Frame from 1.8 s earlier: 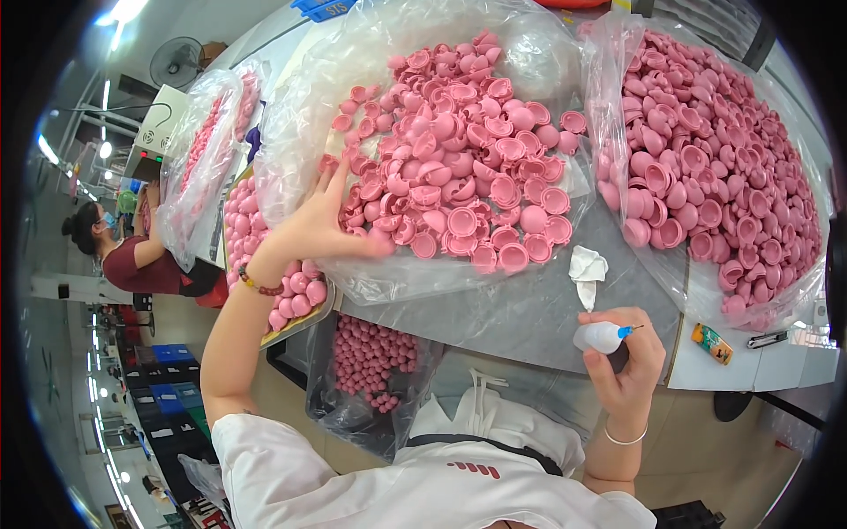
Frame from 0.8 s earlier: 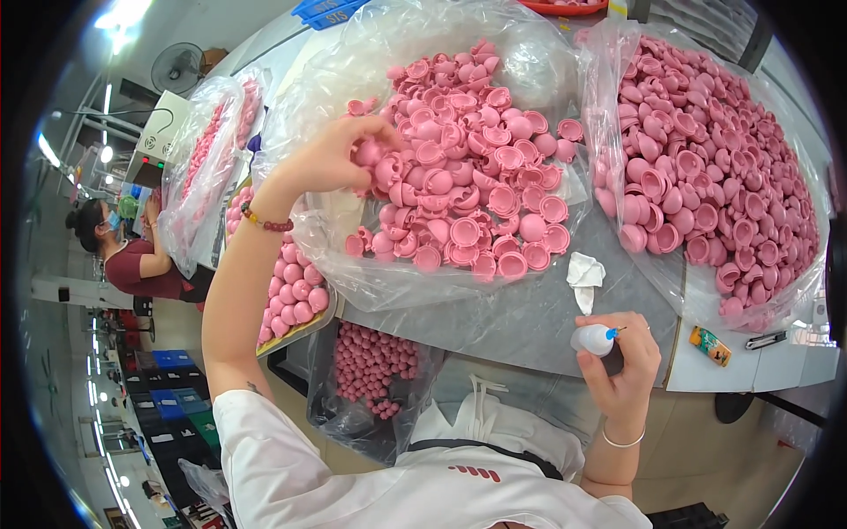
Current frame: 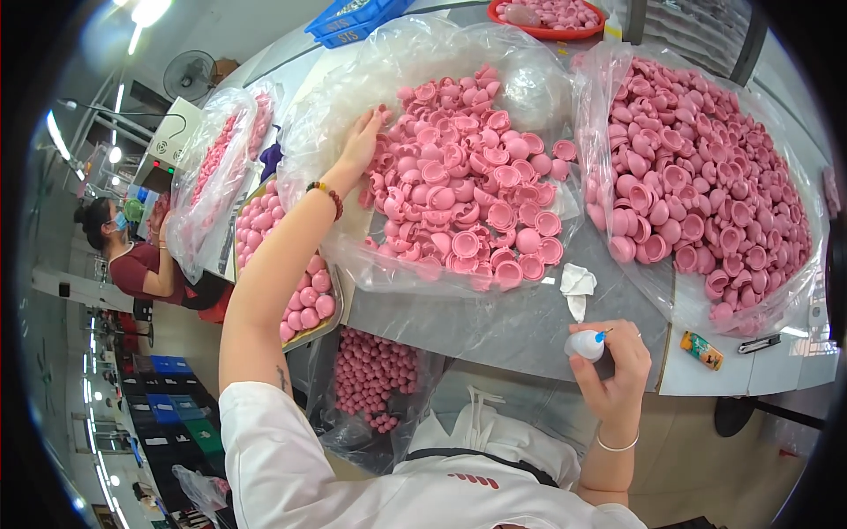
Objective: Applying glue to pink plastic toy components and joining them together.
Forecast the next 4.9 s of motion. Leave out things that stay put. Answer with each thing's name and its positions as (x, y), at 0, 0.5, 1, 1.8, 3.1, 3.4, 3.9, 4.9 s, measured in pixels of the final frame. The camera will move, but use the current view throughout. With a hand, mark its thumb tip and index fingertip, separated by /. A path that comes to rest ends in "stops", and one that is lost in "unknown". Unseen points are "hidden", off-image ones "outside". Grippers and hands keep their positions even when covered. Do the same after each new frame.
left hand: (376, 111)/(377, 109) (384, 116)/(404, 118) (377, 153)/(380, 135) (378, 222)/(387, 185) (377, 255)/(383, 232) (412, 195)/(408, 186) (429, 79)/(437, 78) (457, 188)/(459, 167)

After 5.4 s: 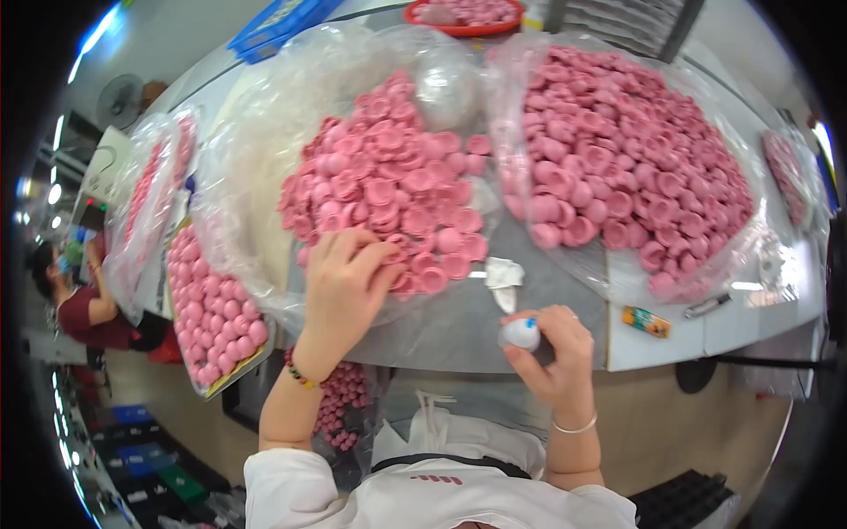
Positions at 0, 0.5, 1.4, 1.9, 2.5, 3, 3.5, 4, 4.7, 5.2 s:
glue bottle with blue nozzle: (521, 332) (529, 326) (592, 338) (548, 391) (552, 377) (549, 366) (564, 298) (541, 280) stops
pink plastic half shell: hidden (410, 386) (491, 383) (490, 359) (495, 357) (492, 359) (478, 354) (459, 360) (462, 362) (479, 358)
pink plastic mating half shell: hidden hidden hidden hidden hidden hidden hidden hidden (672, 262) (560, 333)
left hand: (395, 269)/(389, 251) (386, 377)/(414, 365) (478, 400)/(488, 351) (482, 391)/(479, 338) (487, 390)/(485, 338) (485, 389)/(485, 340) (465, 380)/(468, 331) (431, 372)/(459, 321) (436, 377)/(460, 331) (472, 388)/(470, 334)
right hand: (511, 343)/(527, 331) (514, 340)/(527, 318) (589, 350)/(598, 303) (546, 461)/(548, 378) (553, 441)/(553, 364) (571, 430)/(555, 349) (584, 328)/(598, 287) (657, 279)/(679, 260) (656, 268)/(669, 260) (566, 355)/(562, 320)

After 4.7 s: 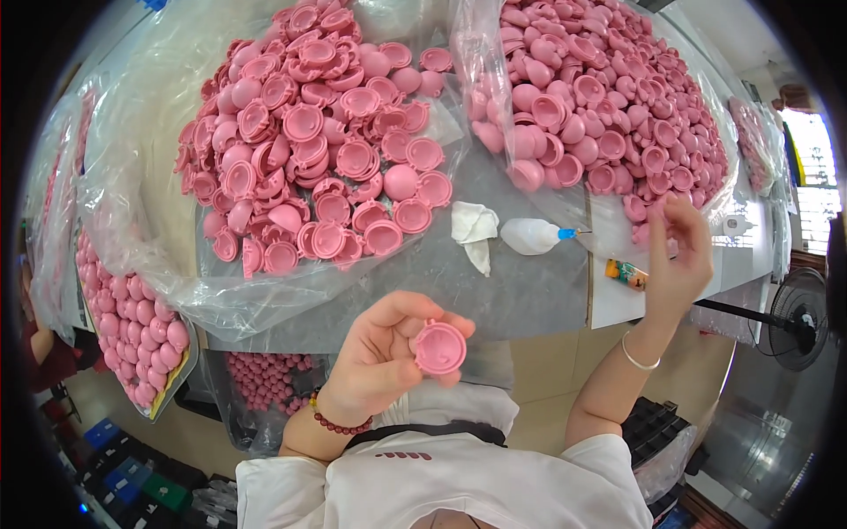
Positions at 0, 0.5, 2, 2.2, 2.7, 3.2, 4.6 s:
glue bottle with blue nozzle: (533, 237) (533, 237) (533, 237) (533, 237) (533, 237) (553, 272) (544, 276)
pink plastic half shell: (439, 348) (460, 340) (474, 333) (475, 339) (471, 358) (442, 357) hidden
pink plastic mating half shell: (666, 218) (543, 292) (483, 343) (484, 345) (475, 360) (445, 358) hidden
left hand: (409, 375)/(429, 305) (456, 380)/(442, 309) (481, 374)/(479, 313) (481, 372)/(479, 316) (462, 385)/(487, 331) (405, 369)/(470, 334) (238, 251)/(225, 231)
right hand: (647, 222)/(662, 215) (549, 315)/(547, 278) (476, 353)/(511, 341) (490, 366)/(531, 328) (539, 266)/(583, 230) (541, 277)/(548, 252) (534, 279)/(545, 256)

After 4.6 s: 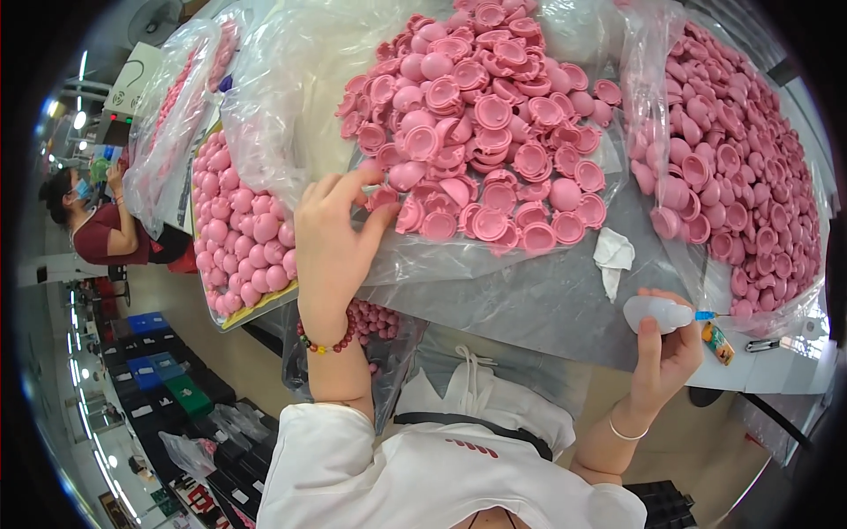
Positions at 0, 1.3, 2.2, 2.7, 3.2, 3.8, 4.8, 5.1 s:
glue bottle with blue nozzle: (659, 315) (663, 425) (657, 412) (661, 405) (662, 287) (659, 277) stops
pink plastic half shell: (383, 200) (584, 364) (585, 362) (578, 356) (569, 360) (572, 373) (574, 351) (581, 352)
pink plastic mating half shell: hidden hidden hidden hidden hidden (743, 311) (638, 323) (635, 316)
left hand: (386, 207)/(379, 184) (564, 389)/(591, 327) (567, 404)/(581, 335) (561, 389)/(578, 337) (547, 387)/(568, 330) (535, 401)/(573, 336) (557, 393)/(570, 316) (563, 391)/(575, 325)
right hand: (645, 317)/(659, 299) (643, 494)/(659, 394) (640, 478)/(654, 376) (648, 463)/(656, 364) (665, 308)/(692, 277) (739, 296)/(750, 280) (657, 340)/(666, 325) (632, 337)/(650, 309)

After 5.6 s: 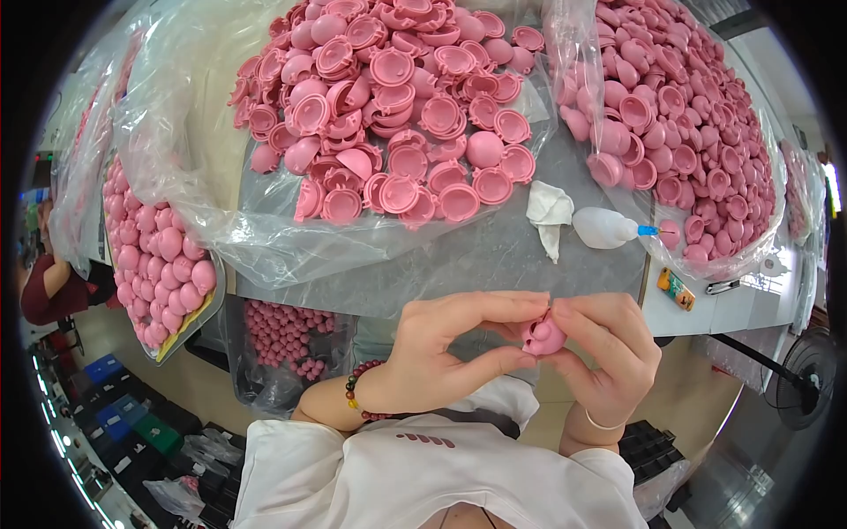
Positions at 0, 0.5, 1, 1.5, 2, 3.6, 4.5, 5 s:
glue bottle with blue nozzle: (607, 227) (607, 227) (607, 227) (613, 235) (611, 235) (611, 235) (618, 240) (617, 330)
pink plastic half shell: (536, 331) (525, 314) (482, 317) (489, 344) (493, 367) (497, 380) hidden hidden
pink plastic mating half shell: (547, 339) (528, 327) (485, 319) (491, 346) (494, 370) (498, 384) hidden hidden
pink plastic half shell: (308, 200) (308, 200) (308, 200) (308, 200) (308, 200) (308, 200) (308, 200) (509, 341)
left hand: (520, 362)/(532, 308) (524, 359)/(525, 282) (433, 342)/(502, 285) (467, 387)/(506, 310) (490, 424)/(500, 338) (503, 419)/(519, 361) (244, 221)/(217, 209) (483, 356)/(479, 332)
right hand: (539, 357)/(562, 310) (553, 337)/(574, 330) (610, 268)/(659, 233) (593, 240)/(610, 242) (585, 245)/(614, 220) (586, 243)/(613, 218) (602, 245)/(612, 232) (627, 357)/(585, 299)

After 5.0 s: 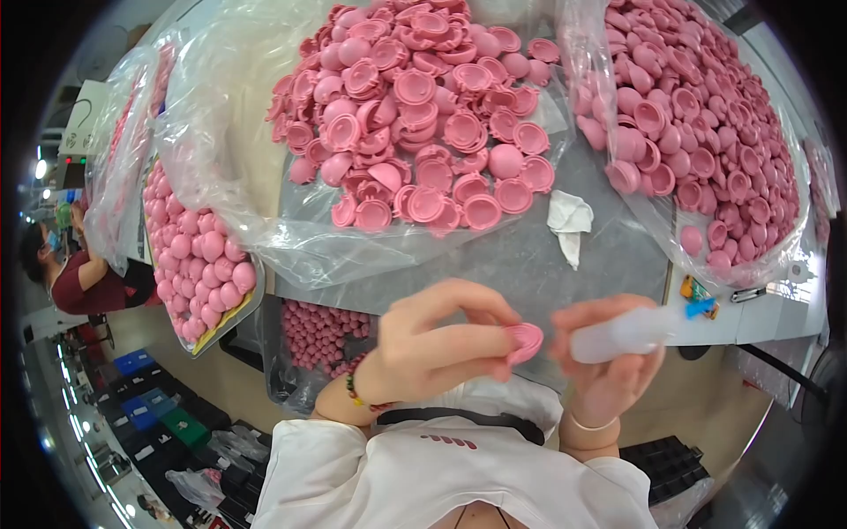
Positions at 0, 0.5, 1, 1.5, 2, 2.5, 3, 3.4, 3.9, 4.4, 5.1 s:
glue bottle with blue nozzle: (625, 333) (660, 350) (623, 410) (629, 404) (632, 400) (642, 247) (624, 232) stops
pink plastic half shell: (524, 343) (533, 333) (540, 332) (545, 337) (540, 334) (514, 355) (531, 320) (522, 331) (535, 316) (543, 330) (516, 338)
pink plastic mating half shell: (691, 239) (691, 239) (691, 239) (691, 239) (691, 239) (692, 237) (692, 235) (625, 285) (605, 289) (550, 339) (520, 343)
left hand: (500, 356)/(497, 334) (528, 364)/(538, 282) (527, 373)/(531, 300) (528, 383)/(534, 307) (525, 374)/(535, 314) (504, 378)/(507, 329) (499, 345)/(524, 260) (486, 351)/(531, 278) (523, 357)/(527, 283) (533, 366)/(546, 305) (515, 380)/(524, 305)
right hand: (637, 362)/(600, 305) (661, 394)/(661, 307) (598, 483)/(616, 369) (604, 475)/(620, 359) (610, 471)/(628, 358) (641, 267)/(671, 234) (687, 243)/(700, 233) (637, 314)/(635, 289) (606, 314)/(623, 285) (552, 344)/(569, 324) (606, 254)/(637, 225)

